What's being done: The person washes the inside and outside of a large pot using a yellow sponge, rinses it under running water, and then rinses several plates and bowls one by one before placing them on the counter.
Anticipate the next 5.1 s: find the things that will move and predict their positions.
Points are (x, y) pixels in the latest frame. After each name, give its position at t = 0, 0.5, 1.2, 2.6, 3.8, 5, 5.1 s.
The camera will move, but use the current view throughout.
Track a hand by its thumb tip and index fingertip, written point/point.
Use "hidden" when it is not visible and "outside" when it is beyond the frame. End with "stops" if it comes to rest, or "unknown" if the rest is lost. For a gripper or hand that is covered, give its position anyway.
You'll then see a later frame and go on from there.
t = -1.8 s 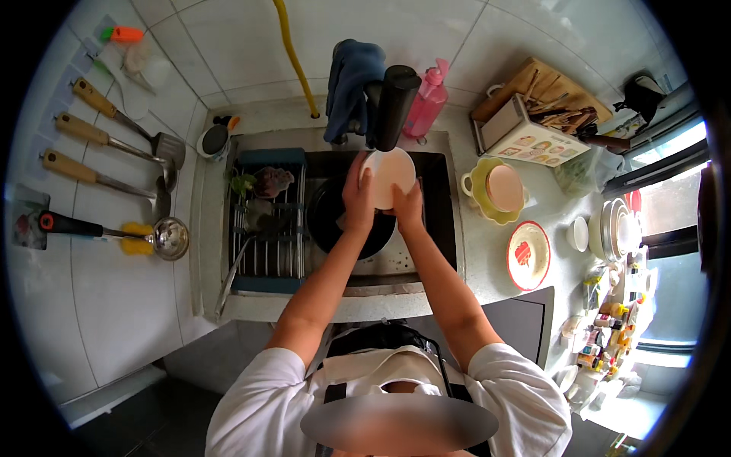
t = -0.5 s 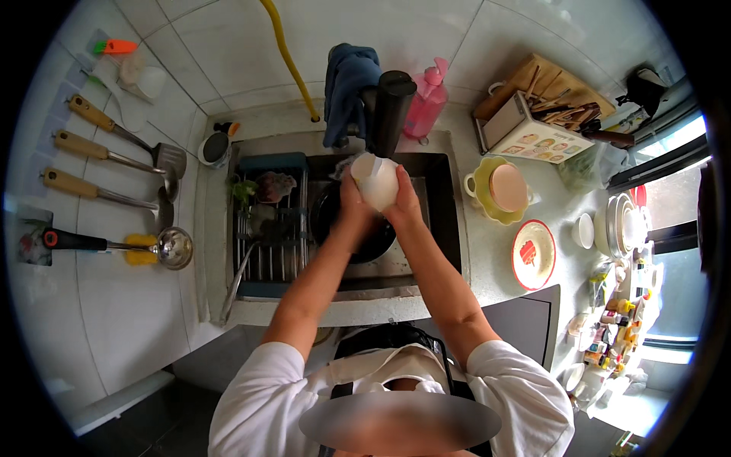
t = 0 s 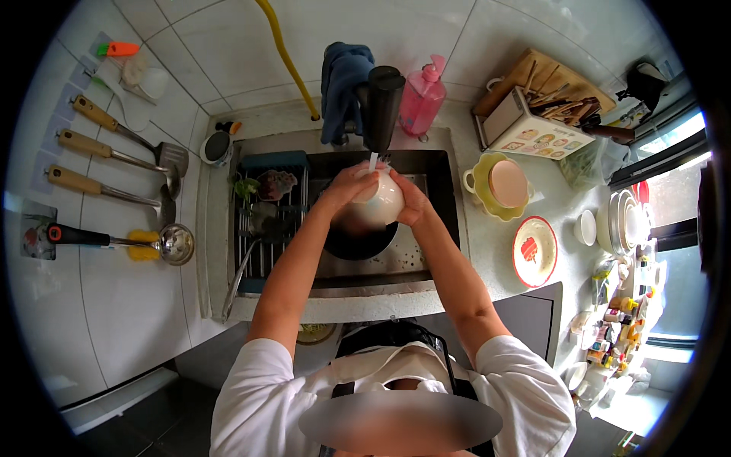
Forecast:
pale pinkish-white bowl: (378, 199) (370, 194) (357, 174) (356, 173) (370, 167) (401, 216) (405, 221)
left hand: (376, 174)/(380, 167) (367, 167)/(371, 169) (332, 181)/(353, 170) (358, 178)/(357, 171) (362, 182)/(355, 169) (380, 184)/(396, 184) (386, 188)/(402, 188)
right hand: (393, 170)/(376, 175) (373, 185)/(375, 193) (360, 185)/(361, 184) (376, 187)/(385, 166) (394, 169)/(391, 152) (392, 213)/(382, 224) (397, 211)/(386, 223)

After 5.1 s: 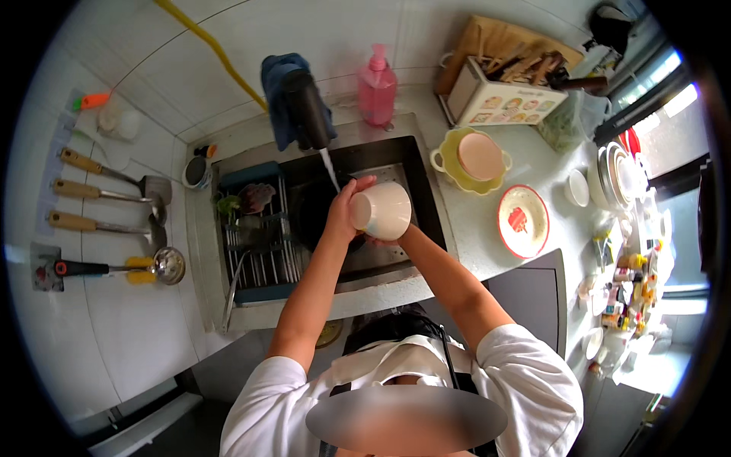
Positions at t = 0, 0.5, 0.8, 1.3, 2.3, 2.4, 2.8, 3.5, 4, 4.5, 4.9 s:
pale pinkish-white bowl: (382, 210) (421, 214) (490, 219) (509, 217) (530, 220) stops
pink bowl: (480, 157) (480, 157) (480, 157) (470, 153) (436, 162) (407, 170) (339, 185) (346, 180) (337, 176) stops
left hand: (353, 181)/(370, 178) (403, 193)/(408, 190) (435, 181)/(438, 179) (450, 153)/(437, 149) (405, 153)/(395, 157) (375, 163)/(366, 168) (315, 178)/(307, 180) (340, 171)/(341, 158) (332, 173)/(329, 170) (333, 169)/(331, 154) (322, 171)/(321, 163)
right hand: (370, 202)/(362, 216) (433, 220)/(430, 218) (507, 225)/(504, 220) (531, 229)/(526, 231) (509, 192)/(508, 186) (456, 185)/(456, 177) (352, 183)/(354, 180) (371, 177)/(363, 159) (361, 173)/(359, 153) (358, 172)/(364, 163) (360, 168)/(365, 169)

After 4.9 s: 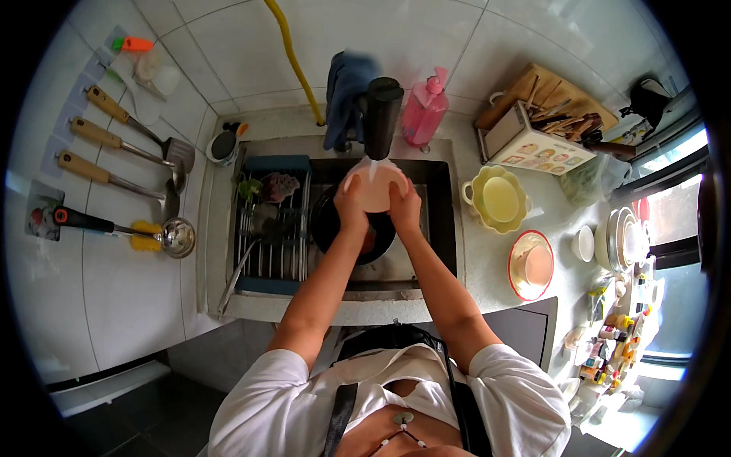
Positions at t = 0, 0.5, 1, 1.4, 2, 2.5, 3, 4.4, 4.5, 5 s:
pink bowl: (376, 185) (378, 196) (372, 205) (368, 203) (373, 176) (374, 195) (381, 191) (543, 265) stops
left hand: (356, 178)/(355, 169) (378, 167)/(384, 165) (364, 166)/(371, 178) (358, 161)/(374, 170) (346, 164)/(356, 163) (361, 170)/(364, 164) (360, 197)/(372, 192) (479, 213)/(482, 208) (476, 215)/(477, 212) (482, 217)/(485, 212)
right hand: (392, 184)/(396, 185) (378, 213)/(379, 220) (389, 199)/(385, 208) (386, 174)/(369, 182) (369, 193)/(369, 194) (391, 169)/(375, 171) (375, 217)/(385, 209) (524, 280)/(527, 284) (523, 280)/(526, 284) (533, 270)/(537, 262)

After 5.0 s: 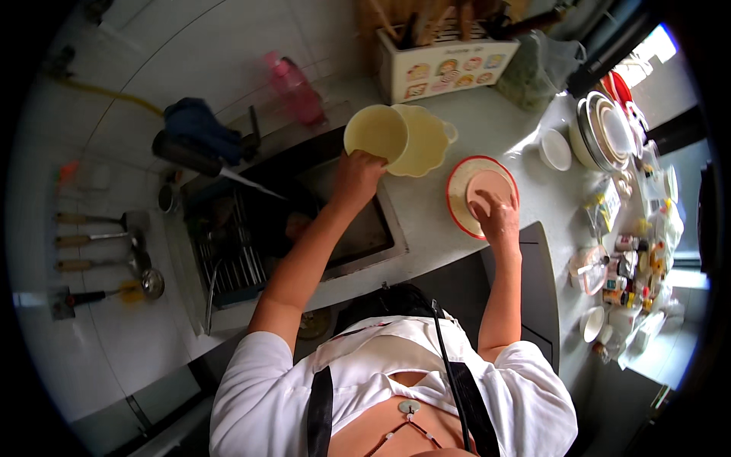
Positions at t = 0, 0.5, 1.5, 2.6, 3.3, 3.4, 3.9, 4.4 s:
small yellow bowl: (376, 136) (265, 195) (269, 188) (266, 187) (263, 201) (266, 197) (279, 180) (277, 186)
left hand: (383, 168)/(384, 162) (276, 221)/(278, 216) (270, 180)/(265, 168) (257, 188)/(253, 175) (248, 166)/(271, 158) (248, 167)/(267, 159) (254, 175)/(262, 163) (250, 170)/(264, 164)
right hand: (475, 203)/(481, 192) (288, 186)/(295, 185) (296, 184)/(279, 160) (284, 169)/(282, 157) (282, 209)/(284, 214) (282, 209)/(284, 214) (288, 190)/(289, 197) (284, 198)/(284, 205)

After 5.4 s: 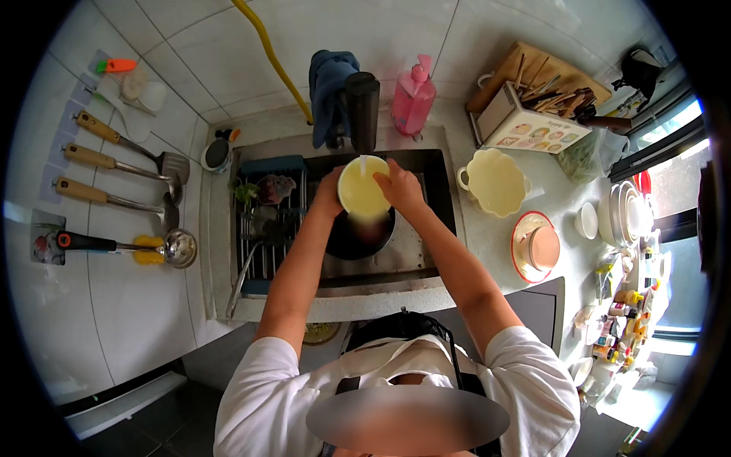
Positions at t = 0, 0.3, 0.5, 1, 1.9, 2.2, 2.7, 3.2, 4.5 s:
small yellow bowl: (365, 187) (369, 181) (362, 178) (368, 186) (362, 180) (365, 180) (368, 182) (368, 191) (448, 203)
left hand: (346, 164)/(358, 166) (346, 170)/(353, 169) (364, 176)/(359, 171) (353, 173)/(351, 168) (351, 176)/(349, 167) (347, 170)/(346, 160) (355, 172)/(354, 159) (363, 188)/(352, 167) (435, 198)/(436, 183)
right hand: (378, 177)/(388, 167) (389, 171)/(397, 163) (386, 174)/(389, 160) (389, 184)/(386, 163) (385, 183)/(383, 164) (384, 176)/(384, 158) (386, 175)/(385, 160) (371, 202)/(370, 203) (461, 214)/(463, 208)

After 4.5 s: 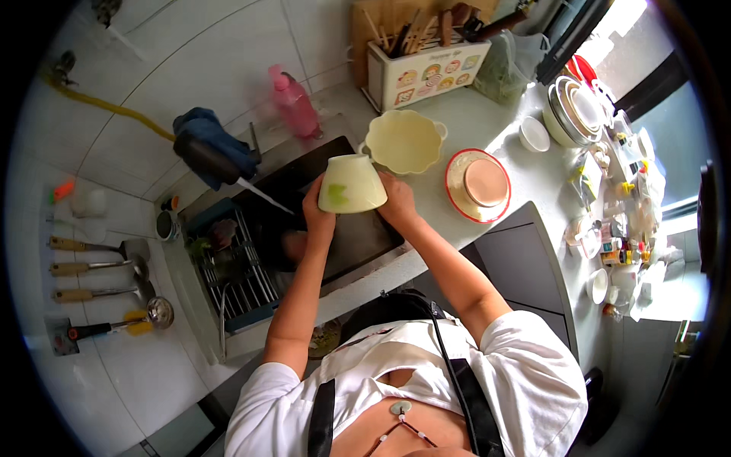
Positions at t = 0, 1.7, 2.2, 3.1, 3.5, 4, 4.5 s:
small yellow bowl: (351, 185) (485, 180) stops
large scalloped yellow bowl with handles: (403, 142) (363, 183) (289, 210) (302, 192) (286, 199) (279, 220) (245, 222)
left hand: (334, 186)/(332, 172) (342, 211)/(343, 208) (272, 243)/(265, 230) (293, 207)/(295, 203) (266, 232)/(251, 217) (272, 256)/(269, 253) (210, 221)/(220, 223)
right hand: (373, 188)/(373, 181) (411, 191)/(411, 189) (308, 208)/(315, 210) (322, 183)/(315, 162) (315, 190)/(312, 182) (302, 202)/(306, 205) (296, 220)/(296, 219)

